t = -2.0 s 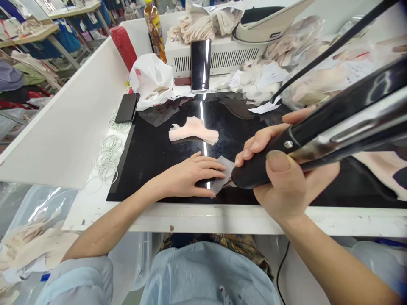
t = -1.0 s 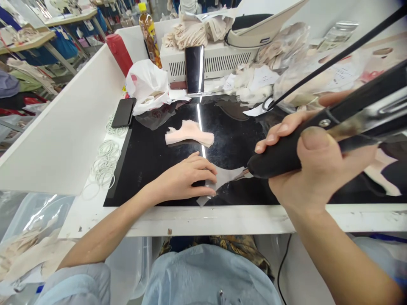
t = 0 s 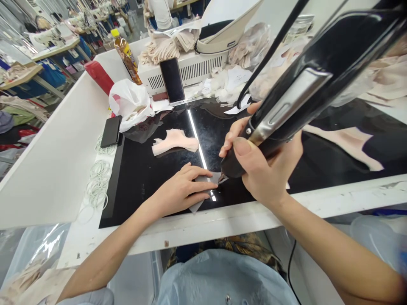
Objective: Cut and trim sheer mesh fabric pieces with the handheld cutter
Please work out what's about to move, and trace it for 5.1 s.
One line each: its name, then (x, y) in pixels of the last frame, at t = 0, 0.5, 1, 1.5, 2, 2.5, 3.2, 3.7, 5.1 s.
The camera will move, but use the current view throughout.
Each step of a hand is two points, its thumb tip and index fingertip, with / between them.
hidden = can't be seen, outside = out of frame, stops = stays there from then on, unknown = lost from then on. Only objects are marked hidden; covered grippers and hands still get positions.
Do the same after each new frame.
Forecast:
black handheld electric cutter: (304, 89) (309, 91) (319, 90) (338, 82) (325, 85) (346, 80) (324, 50) stops
sheer mesh fabric piece: (207, 184) (209, 184) (209, 184) (211, 183) (211, 183) (209, 185) (199, 190) (186, 166) (178, 141)
left hand: (207, 195)/(219, 187) (208, 194)/(220, 183) (208, 194)/(220, 187) (208, 195)/(220, 187) (207, 195)/(219, 188) (204, 190)/(213, 186) (197, 175)/(198, 176) (188, 163)/(186, 153) (174, 142)/(174, 142)
right hand: (229, 140)/(254, 115) (232, 140)/(258, 113) (243, 135)/(271, 113) (255, 127)/(284, 104) (252, 125)/(277, 106) (267, 122)/(293, 105) (218, 174)/(207, 160) (196, 157)/(193, 160) (191, 170)/(187, 172)

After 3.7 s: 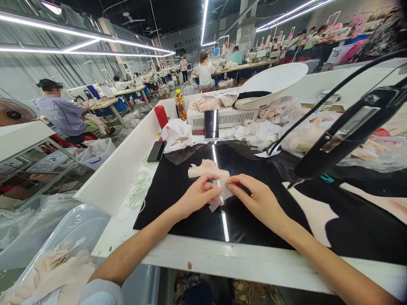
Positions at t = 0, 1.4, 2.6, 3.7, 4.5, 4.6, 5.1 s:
sheer mesh fabric piece: (219, 191) (212, 169) hidden hidden hidden hidden hidden
left hand: (223, 188)/(219, 180) (208, 168)/(208, 168) (304, 236)/(302, 224) (305, 240)/(315, 235) (310, 242)/(312, 233) (309, 241)/(312, 230) (310, 242)/(316, 235)
right hand: (230, 185)/(226, 187) (224, 196)/(219, 197) (325, 228)/(315, 227) (329, 228)/(319, 229) (330, 225)/(322, 229) stops

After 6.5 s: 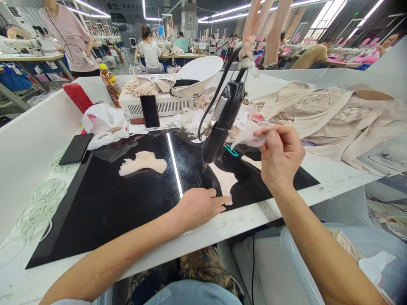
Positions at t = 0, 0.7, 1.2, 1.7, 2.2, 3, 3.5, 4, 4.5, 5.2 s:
sheer mesh fabric piece: (247, 134) (208, 203) (186, 202) (177, 203) (176, 204) (167, 207) (172, 202) (179, 197) stops
left hand: (225, 208)/(228, 200) (209, 194)/(207, 194) (183, 191)/(182, 195) (172, 190)/(167, 193) (170, 191)/(166, 192) (165, 191)/(161, 192) (165, 184)/(166, 180) (170, 194)/(173, 192) (169, 198)/(174, 193) (170, 198)/(175, 194)
right hand: (270, 131)/(267, 133) (217, 194)/(213, 186) (204, 197)/(201, 197) (198, 200)/(199, 202) (201, 205)/(198, 208) (197, 220)/(187, 219) (199, 203)/(195, 196) (225, 189)/(221, 185) (253, 166)/(254, 162) (245, 164)/(251, 158)

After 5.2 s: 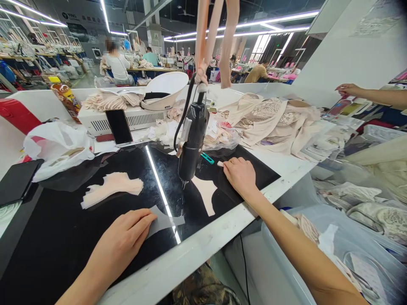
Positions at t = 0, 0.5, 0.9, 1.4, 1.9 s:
sheer mesh fabric piece: (225, 164) (230, 161) (248, 159) (199, 205) (151, 231)
left hand: (149, 224)/(156, 218) (149, 225)/(155, 218) (148, 225)/(155, 218) (151, 227)/(158, 222) (150, 230)/(148, 236)
right hand: (222, 170)/(226, 164) (228, 161)/(232, 159) (261, 147)/(257, 148) (202, 197)/(198, 195) (154, 224)/(152, 219)

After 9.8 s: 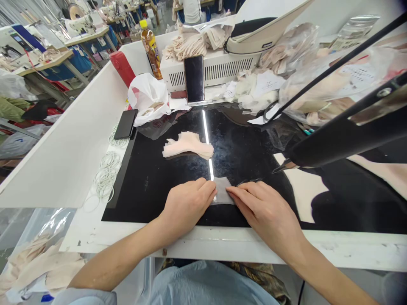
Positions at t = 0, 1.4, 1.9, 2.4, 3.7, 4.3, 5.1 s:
black handheld electric cutter: (353, 127) (353, 127) (353, 127) hidden (324, 86) (309, 90) (358, 81)
sheer mesh fabric piece: (222, 191) (225, 190) (233, 195) stops
sheer mesh fabric piece: (223, 191) (226, 190) (234, 195) stops
left hand: (214, 190)/(208, 194) (229, 204)/(226, 192) stops

